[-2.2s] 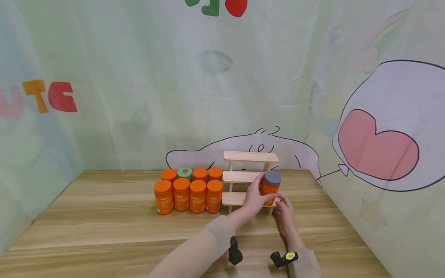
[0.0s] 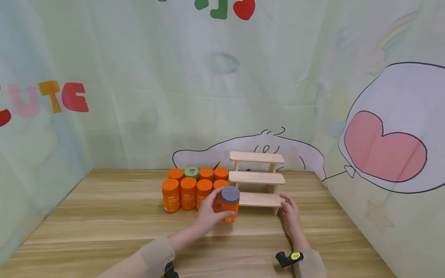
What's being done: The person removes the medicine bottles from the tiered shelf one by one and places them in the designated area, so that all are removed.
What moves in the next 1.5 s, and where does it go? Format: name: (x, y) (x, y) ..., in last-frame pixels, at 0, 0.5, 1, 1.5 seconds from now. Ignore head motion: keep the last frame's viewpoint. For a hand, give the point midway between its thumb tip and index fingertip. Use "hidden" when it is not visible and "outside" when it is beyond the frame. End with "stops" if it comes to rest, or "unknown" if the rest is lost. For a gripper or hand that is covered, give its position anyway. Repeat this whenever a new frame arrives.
orange medicine bottle with gray cap: (229, 205) (214, 207) stops
left hand: (223, 198) (207, 199) stops

